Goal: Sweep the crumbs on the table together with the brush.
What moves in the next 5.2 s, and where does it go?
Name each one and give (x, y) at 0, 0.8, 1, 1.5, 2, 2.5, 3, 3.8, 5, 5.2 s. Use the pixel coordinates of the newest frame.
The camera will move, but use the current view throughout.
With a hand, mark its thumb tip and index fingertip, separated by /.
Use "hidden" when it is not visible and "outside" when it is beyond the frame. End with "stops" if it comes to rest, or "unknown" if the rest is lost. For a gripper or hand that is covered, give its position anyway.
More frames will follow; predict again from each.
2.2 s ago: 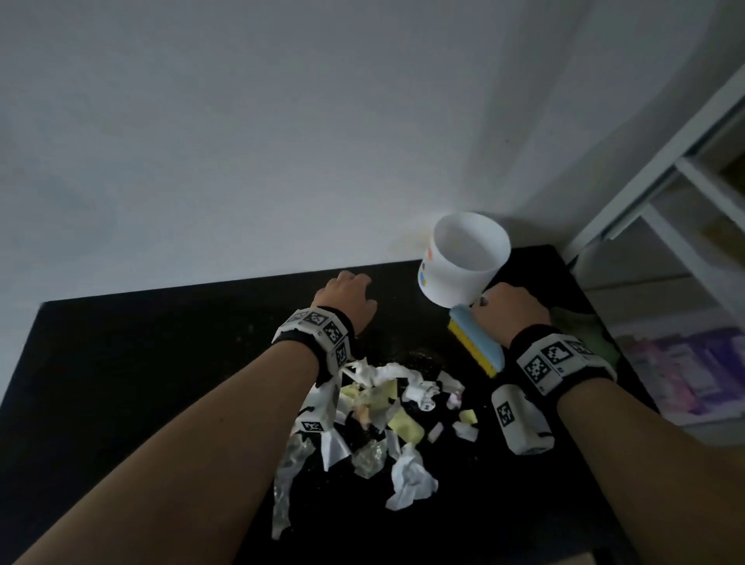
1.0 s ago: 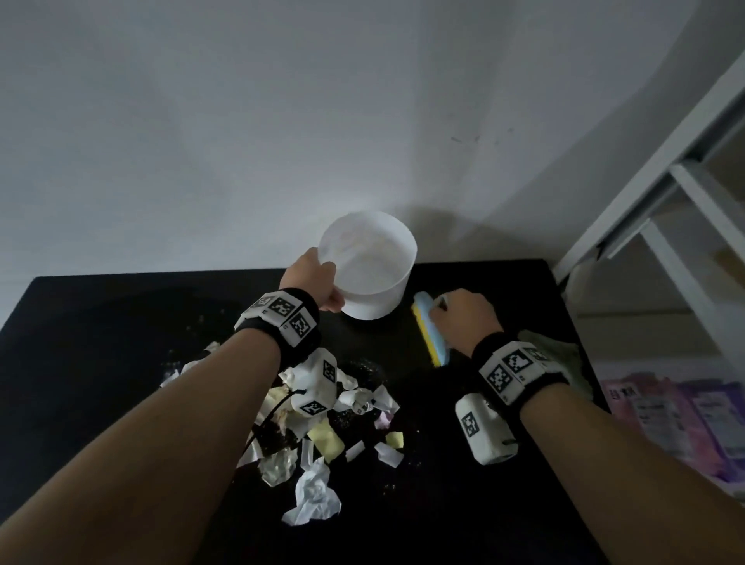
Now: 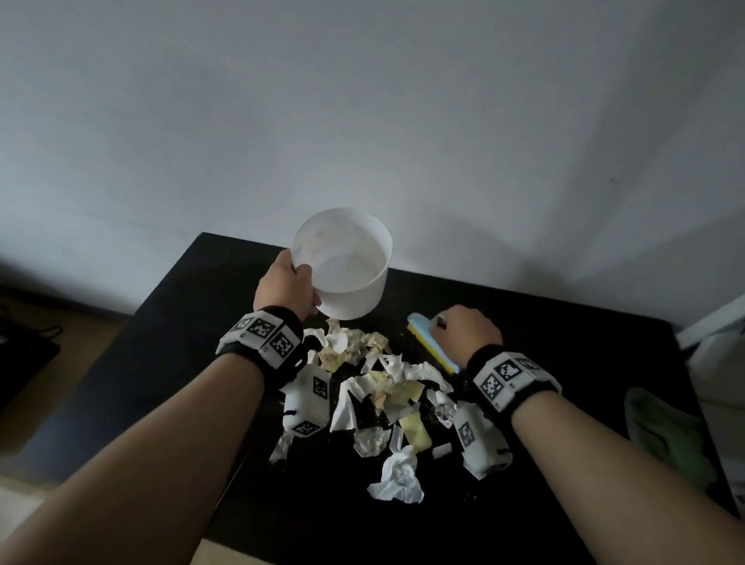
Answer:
white plastic cup: (342, 262) (215, 254) (195, 262) (183, 264) (194, 271) (218, 276) (257, 278) (296, 297) (286, 329) (285, 357)
blue brush with yellow bristles: (432, 341) (326, 279) (299, 289) (276, 305) (293, 315) (316, 331) (358, 342) (406, 362) (429, 351) (453, 357)
pile of crumpled paper scraps: (372, 396) (349, 393) (349, 393) (335, 399) (351, 412) (360, 410) (362, 409) (361, 415) (360, 418) (372, 428)
left hand: (301, 267)/(310, 260) (187, 271)/(197, 264) (167, 279)/(180, 271) (156, 279)/(168, 276) (167, 286)/(180, 282) (190, 288)/(203, 282) (231, 285)/(244, 279) (272, 291)/(285, 282) (255, 313)/(273, 300) (245, 334)/(263, 334)
right hand: (434, 323)/(437, 331) (339, 280)/(333, 277) (310, 289)/(306, 284) (284, 302)/(276, 302) (301, 309)/(292, 307) (327, 324)/(316, 322) (367, 335)/(367, 342) (420, 358)/(417, 360) (433, 365)/(442, 368) (464, 372)/(464, 368)

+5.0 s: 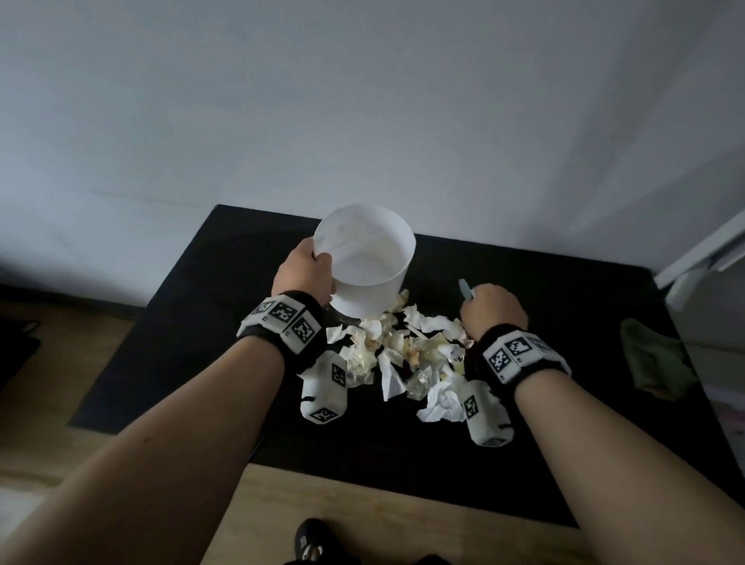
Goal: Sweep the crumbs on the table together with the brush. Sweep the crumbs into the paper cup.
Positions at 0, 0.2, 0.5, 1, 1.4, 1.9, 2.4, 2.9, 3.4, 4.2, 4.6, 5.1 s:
white plastic cup: (364, 260) (367, 278) (356, 301) (320, 302) (292, 302) (261, 310) (241, 311) (247, 329) (207, 438) outside (313, 522) (310, 505)
blue brush with yellow bristles: (466, 290) (486, 294) (449, 308) (416, 288) (383, 277) (350, 304) (329, 305) (323, 304) (323, 402) (307, 413) (332, 396) (343, 394)
pile of crumpled paper scraps: (405, 355) (417, 362) (415, 358) (405, 351) (393, 360) (384, 368) (374, 367) (409, 388) (409, 388) (409, 388) (423, 395) (391, 428)
left hand: (321, 255)/(331, 247) (318, 272)/(330, 273) (304, 295)/(317, 304) (264, 302)/(277, 315) (239, 306)/(255, 302) (210, 317)/(224, 288) (192, 315)/(210, 292) (194, 338)/(206, 310) (138, 474)/(150, 432) outside (270, 533)/(275, 528) (274, 524)/(274, 499)
right hand: (472, 300)/(476, 305) (498, 305)/(494, 305) (460, 317)/(458, 324) (427, 291)/(414, 287) (399, 275)/(383, 277) (361, 296)/(344, 300) (345, 306)/(333, 306) (333, 295)/(323, 295) (322, 371)/(331, 379) (306, 384)/(312, 391) (345, 385)/(351, 395) (341, 369)/(346, 382)

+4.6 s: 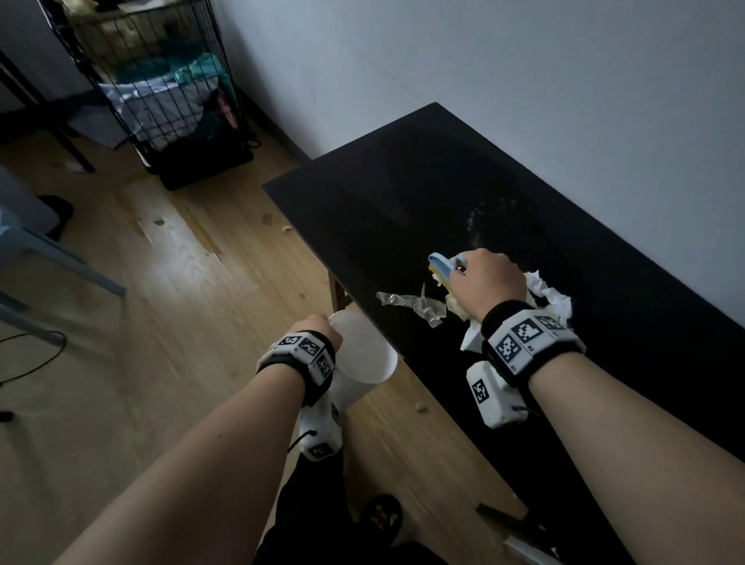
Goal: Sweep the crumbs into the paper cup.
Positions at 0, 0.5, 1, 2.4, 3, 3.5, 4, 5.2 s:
white plastic cup: (359, 355) (363, 346) (360, 344) (363, 349) (365, 348) (366, 351) (369, 353) (402, 399)
blue brush with yellow bristles: (441, 269) (450, 274) (401, 291) (404, 303) (398, 298) (398, 303) (387, 317) (523, 368)
pile of crumpled paper scraps: (530, 301) (477, 313) (521, 296) (524, 301) (522, 299) (520, 302) (517, 310) (513, 318)
left hand: (331, 334)/(333, 338) (336, 333)/(343, 323) (335, 328)/(340, 322) (337, 336)/(339, 327) (337, 338)/(342, 327) (339, 341)/(344, 329) (340, 339)/(342, 327) (383, 365)/(379, 354)
right hand: (458, 267)/(455, 280) (463, 252)/(459, 267) (413, 272)/(404, 273) (412, 281)/(405, 287) (404, 282)/(401, 287) (404, 284)/(405, 294) (395, 296)/(395, 304) (548, 352)/(561, 370)

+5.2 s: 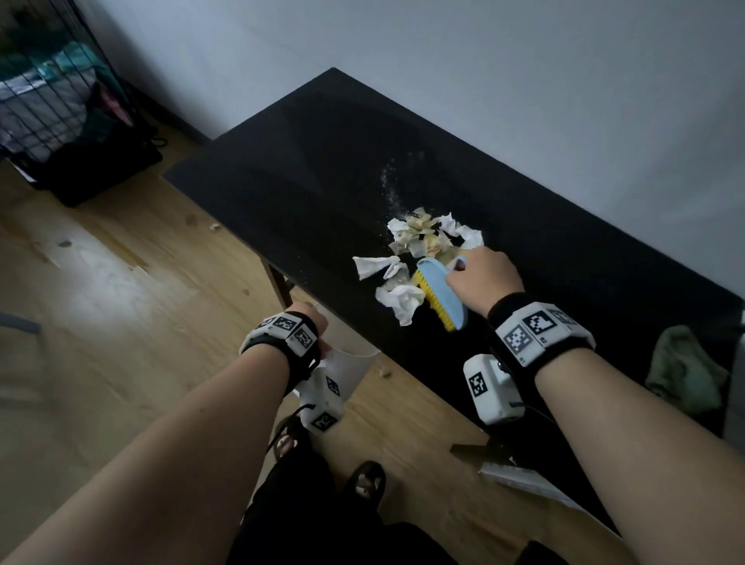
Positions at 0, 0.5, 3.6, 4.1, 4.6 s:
blue brush with yellow bristles: (439, 294) (410, 295) (442, 299) (430, 298) (394, 300)
pile of crumpled paper scraps: (421, 250) (411, 250) (427, 239) (417, 236) (418, 236)
right hand: (458, 275)/(468, 286) (424, 270)/(434, 281) (457, 286)/(459, 289) (440, 279)/(443, 290) (403, 284)/(403, 299)

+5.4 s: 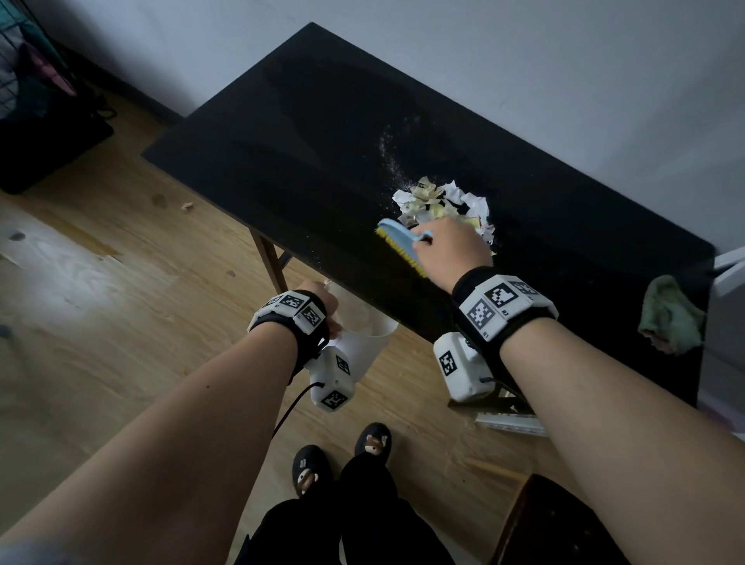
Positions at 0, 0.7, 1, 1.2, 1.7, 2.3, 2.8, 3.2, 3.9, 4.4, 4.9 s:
white plastic cup: (361, 331) (362, 330) (363, 330) (363, 330) (376, 340) (373, 339) (370, 337) (367, 335) (364, 331) stops
blue brush with yellow bristles: (403, 246) (463, 216) (444, 227) (460, 231) (449, 270) (420, 278) (406, 246) (399, 233) (407, 238) (394, 273) (371, 257)
pile of crumpled paper scraps: (442, 204) (439, 208) (420, 218) (420, 222) (424, 224) (419, 216) (418, 210) (412, 212) (401, 224) (427, 204) (431, 206)
left hand: (323, 309)/(331, 297) (329, 304)/(330, 287) (330, 306)/(329, 285) (329, 304)/(327, 289) (340, 315)/(335, 289) (331, 313)/(333, 288) (327, 312)/(329, 291) (325, 311)/(326, 287) (322, 306)/(322, 288) (327, 313)/(334, 303) (323, 304)/(325, 289)
right hand: (418, 237)/(409, 238) (481, 221)/(469, 226) (460, 214)/(449, 218) (475, 219)/(464, 221) (461, 251)/(457, 257) (439, 254)/(441, 269) (423, 234)/(409, 238) (419, 232)/(402, 229) (427, 225)/(410, 222) (409, 250)/(398, 258) (392, 261)/(386, 263)

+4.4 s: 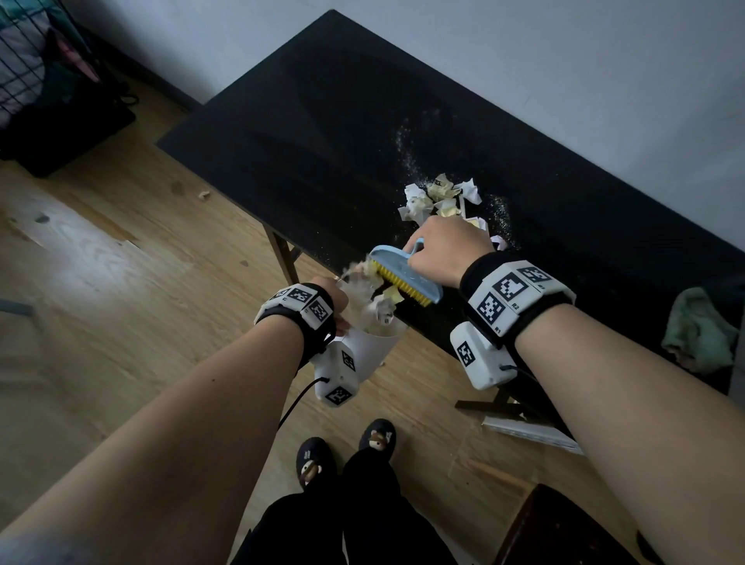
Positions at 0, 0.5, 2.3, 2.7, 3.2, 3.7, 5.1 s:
white plastic cup: (370, 330) (369, 329) (333, 302) (361, 321) (368, 330) stops
blue brush with yellow bristles: (404, 275) (381, 257) (346, 257) (489, 186) (471, 246) (484, 274) (460, 232)
pile of crumpled paper scraps: (442, 204) (447, 206) (447, 206) (450, 210) (442, 218) (439, 225) (426, 225)
left hand: (334, 311)/(342, 301) (330, 302)/(333, 286) (299, 285)/(297, 281) (327, 296)/(327, 286) (340, 302)/(334, 285) (343, 308)/(338, 288) (337, 305)/(334, 285)
right hand: (421, 252)/(409, 259) (403, 263)/(396, 263) (348, 235)/(347, 244) (508, 182)/(495, 186) (486, 233)/(478, 254) (492, 247)/(493, 257) (476, 234)/(465, 240)

